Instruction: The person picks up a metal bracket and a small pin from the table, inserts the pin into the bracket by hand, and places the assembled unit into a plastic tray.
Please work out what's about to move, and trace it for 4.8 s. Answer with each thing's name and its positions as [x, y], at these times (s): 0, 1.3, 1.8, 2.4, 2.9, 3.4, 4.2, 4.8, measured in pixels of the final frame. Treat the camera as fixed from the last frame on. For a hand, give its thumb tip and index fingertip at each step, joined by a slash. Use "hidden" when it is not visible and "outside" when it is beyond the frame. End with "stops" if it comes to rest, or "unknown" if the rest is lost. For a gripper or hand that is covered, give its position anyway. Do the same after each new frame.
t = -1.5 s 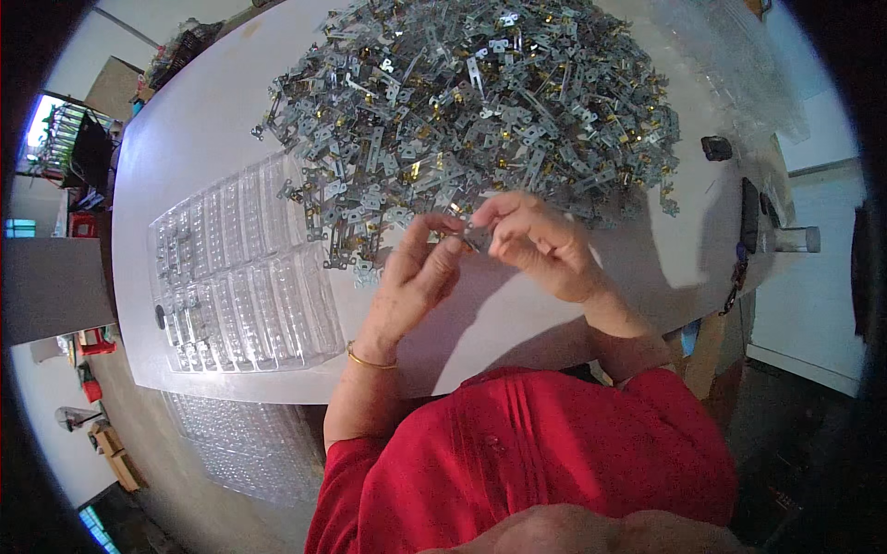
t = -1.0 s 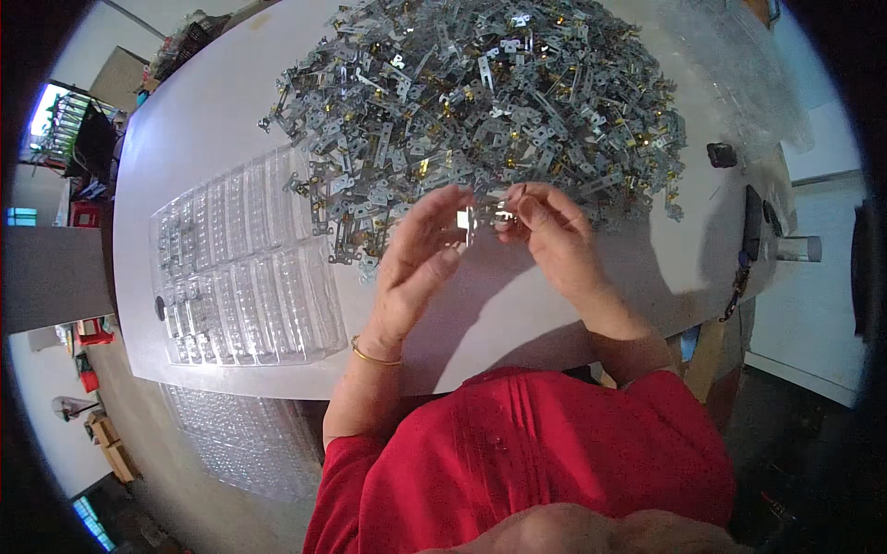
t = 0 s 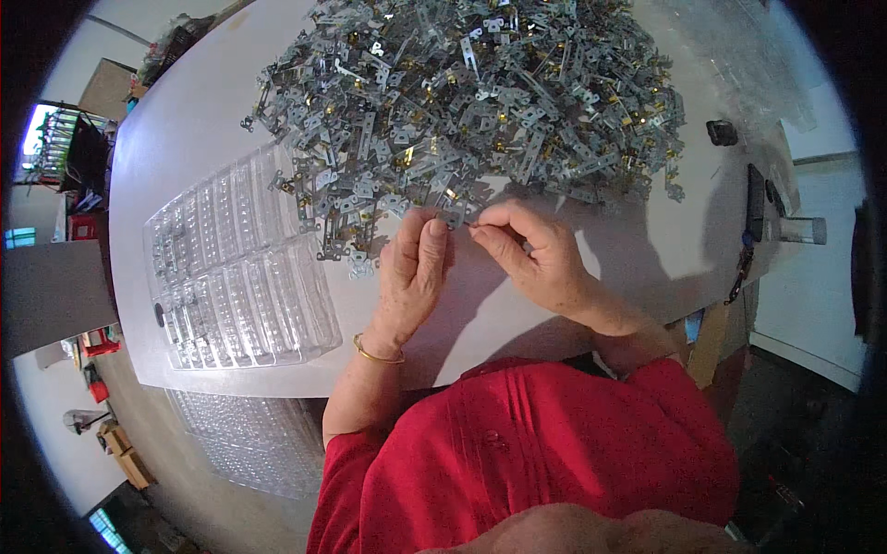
metal bracket: [448, 226] [443, 244] [477, 238] [481, 235] [475, 230] [454, 215] [469, 229] [483, 245]
thin metal pin: [470, 226] [467, 217] [476, 214] [489, 215] [489, 193] [467, 221] [480, 222] [513, 206]
left hand: [440, 225]/[446, 224] [426, 219]/[453, 230] [464, 244]/[459, 236] [486, 255]/[475, 244] [477, 259]/[473, 218] [473, 244]/[444, 192] [482, 257]/[463, 206] [507, 277]/[510, 226]
right hand: [477, 238]/[482, 228] [482, 229]/[477, 220] [495, 221]/[472, 221] [494, 221]/[491, 209] [502, 208]/[492, 197] [487, 233]/[479, 212] [493, 239]/[503, 236] [523, 203]/[508, 195]

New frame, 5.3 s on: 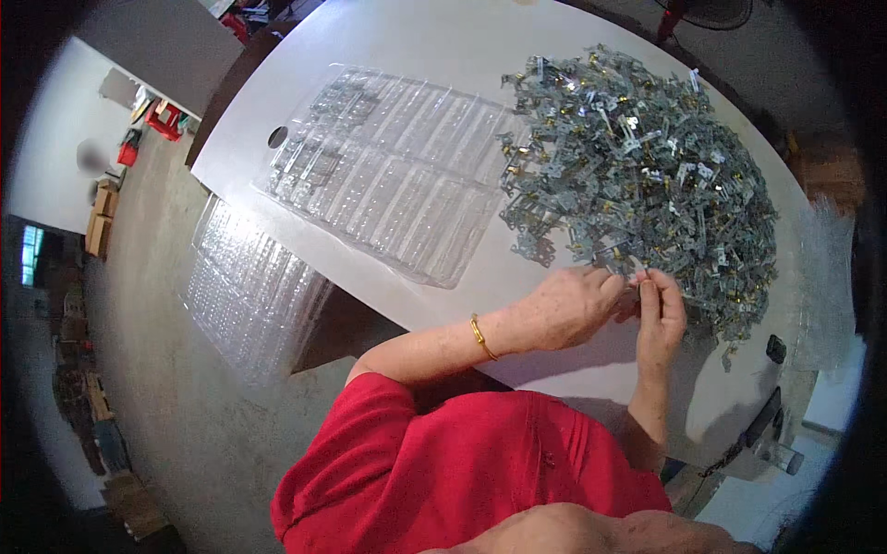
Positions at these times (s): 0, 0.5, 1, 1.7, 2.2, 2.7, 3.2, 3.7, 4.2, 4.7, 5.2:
metal bracket: [628, 288] [368, 140] [328, 159] [338, 176] [347, 166] [342, 175] stops
metal bracket: hidden hidden hidden hidden hidden hidden hidden hidden hidden [532, 173] [602, 264]
thin metal pin: [644, 271] [584, 289] [569, 294] [563, 299] [560, 299] [557, 300] [557, 299] [559, 301] [556, 299] [556, 300] [662, 279]
left hand: [617, 312]/[611, 295] [365, 167]/[358, 163] [323, 167]/[314, 171] [330, 173]/[321, 173] [341, 164]/[332, 162] [513, 241]/[510, 235] [510, 223]/[504, 220] [493, 194]/[503, 179] [494, 182]/[507, 166] [519, 193]/[534, 169] [572, 254]/[582, 253]
right hand: [648, 284]/[640, 275] [590, 300]/[584, 293] [577, 304]/[572, 296] [574, 307]/[571, 299] [571, 308]/[569, 299] [568, 310]/[567, 301] [567, 309]/[567, 300] [568, 310]/[566, 300] [567, 308]/[565, 300] [566, 309]/[563, 301] [658, 285]/[652, 273]

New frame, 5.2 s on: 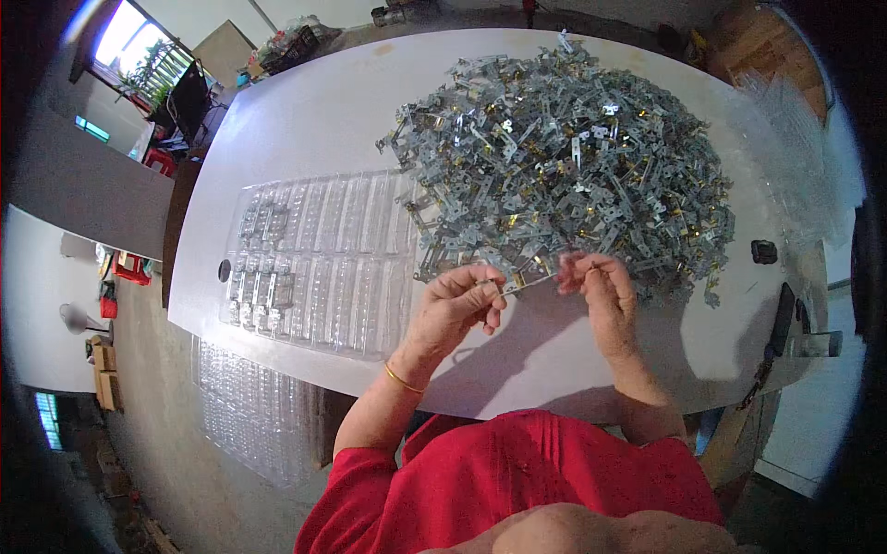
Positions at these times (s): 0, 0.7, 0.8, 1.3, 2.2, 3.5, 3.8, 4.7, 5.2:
metal bracket: [524, 281] [547, 301] [553, 293] [555, 277] [511, 272] [518, 271] [512, 270] [519, 284] [527, 294]
thin metal pin: [593, 266] [585, 284] [588, 277] [557, 265] [528, 266] [549, 257] [528, 270] stops
left hand: [490, 286]/[500, 280] [517, 304]/[531, 298] [515, 297]/[526, 287] [552, 310]/[550, 279] [501, 263]/[516, 284] [506, 274]/[509, 288] [492, 264]/[508, 284] [516, 291]/[506, 290] [529, 307]/[519, 299]
right hand: [592, 274]/[581, 265] [588, 289]/[577, 282] [592, 283]/[583, 276] [570, 274]/[565, 266] [537, 281]/[535, 275] [550, 271]/[553, 263] [535, 281]/[537, 277] [538, 284]/[531, 276] [541, 284]/[540, 276]

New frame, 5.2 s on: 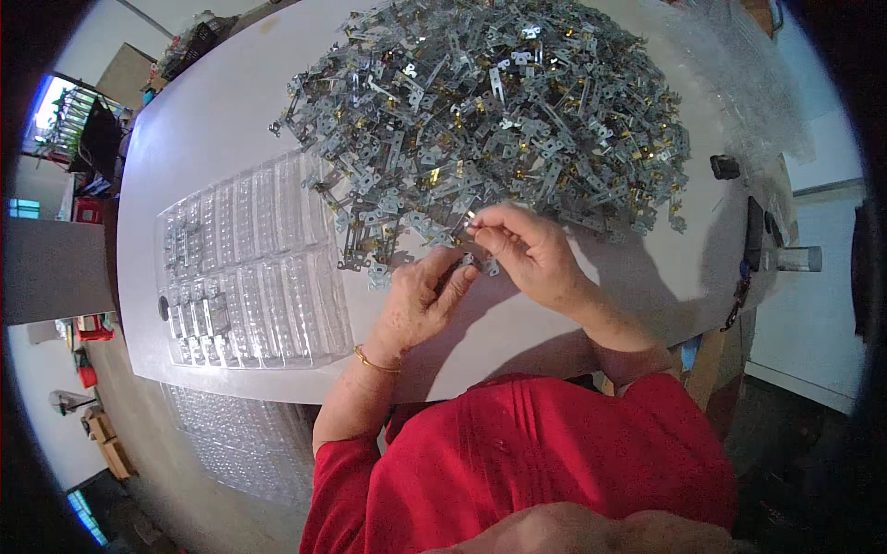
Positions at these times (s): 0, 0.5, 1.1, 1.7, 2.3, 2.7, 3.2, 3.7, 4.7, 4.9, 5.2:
metal bracket: [466, 258] [448, 275] [433, 248] [441, 257] [449, 259] [445, 257] [439, 254] [448, 265] stops
thin metal pin: [468, 227] [462, 267] [475, 220] [455, 261] [457, 267] [457, 269] [457, 246] [462, 252] [454, 257] [457, 251] [455, 249]
left hand: [472, 271]/[459, 263] [443, 250]/[462, 273] [430, 252]/[448, 224] [437, 257]/[448, 256] [441, 269]/[433, 250] [462, 279]/[454, 271] [430, 248]/[440, 266] [439, 271]/[433, 262] [440, 266]/[436, 264] [445, 264]/[439, 265] [451, 264]/[438, 258]
right hand: [479, 244]/[476, 235] [477, 274]/[472, 264] [493, 231]/[487, 220] [469, 273]/[465, 262] [467, 274]/[465, 255] [471, 269]/[470, 257] [471, 256]/[471, 246] stops

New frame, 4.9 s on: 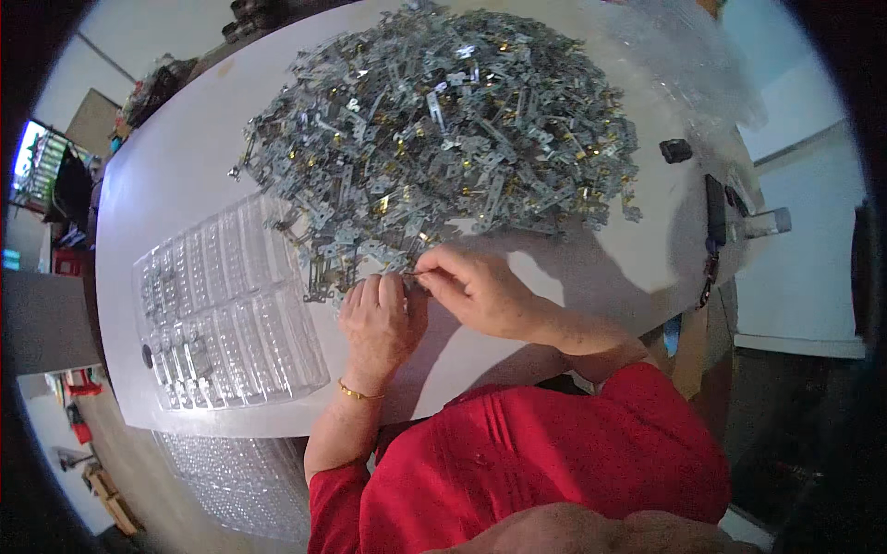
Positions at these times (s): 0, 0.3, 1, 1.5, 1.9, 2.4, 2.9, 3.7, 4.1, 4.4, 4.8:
metal bracket: [410, 283] [412, 281] [410, 268] [404, 259] [410, 266] [416, 265] [410, 263] [412, 275] [219, 334] [155, 305] [166, 287]
thin metal pin: [412, 273] [409, 271] [437, 236] [414, 269] [409, 281] [411, 276] [428, 245] [446, 230] [391, 372] [388, 381] [382, 387]
left hand: [405, 286]/[398, 289] [409, 286]/[396, 281] [419, 294]/[427, 262] [419, 289]/[399, 245] [418, 298]/[396, 258] [419, 289]/[400, 256] [408, 285]/[406, 265] [434, 306]/[420, 288] [247, 342]/[238, 335] [164, 317]/[164, 320] [168, 296]/[168, 301]
right hand: [426, 280]/[427, 271] [425, 282]/[422, 268] [449, 243]/[445, 231] [434, 280]/[432, 266] [427, 296]/[424, 282] [424, 297]/[426, 286] [440, 254]/[441, 246] [456, 232]/[447, 227] [407, 360]/[402, 355] [403, 378]/[400, 371] [399, 385]/[396, 374]

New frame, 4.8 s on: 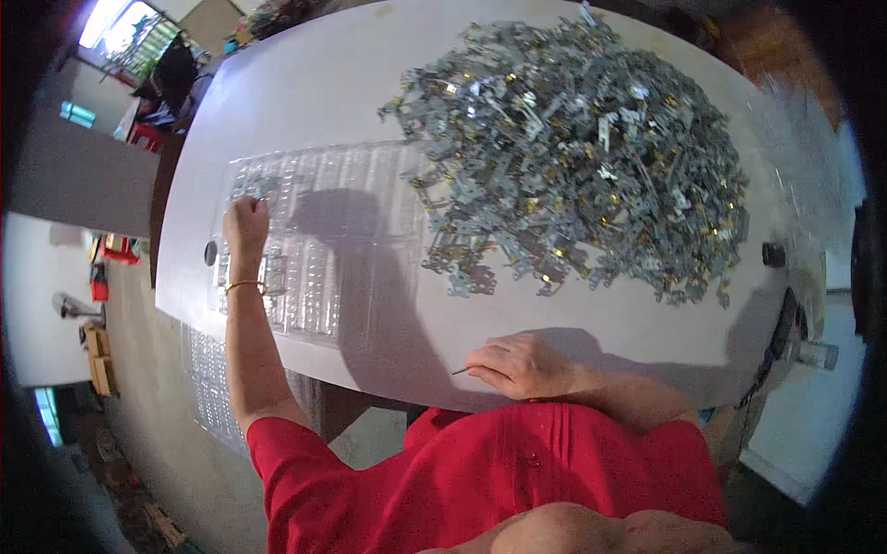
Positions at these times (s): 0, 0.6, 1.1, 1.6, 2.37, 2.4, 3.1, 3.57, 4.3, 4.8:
metal bracket: [266, 191] [271, 194] [305, 202] stops
metal bracket: hidden hidden hidden [530, 277] [549, 261] [550, 260] [541, 263] [534, 259] [567, 278] [559, 281]
thin metal pin: [460, 371] [461, 373] [461, 376] [462, 405] [461, 400] [462, 398] [533, 298] [584, 249] [592, 249] [593, 260]
left hand: [262, 200]/[259, 205] [271, 201]/[262, 207] [332, 216]/[322, 209] [519, 296]/[523, 282] [534, 295]/[561, 267] [534, 292]/[561, 264] [522, 278]/[542, 250] [514, 270]/[517, 248] [541, 280]/[550, 249] [544, 283]/[550, 284]
right hand: [477, 375]/[478, 365] [477, 377]/[476, 367] [477, 381]/[475, 372] [480, 405]/[487, 395] [475, 404]/[481, 395] [476, 403]/[480, 395] [535, 319]/[537, 314] [589, 263]/[590, 255] [599, 263]/[593, 257] [595, 274]/[595, 268]

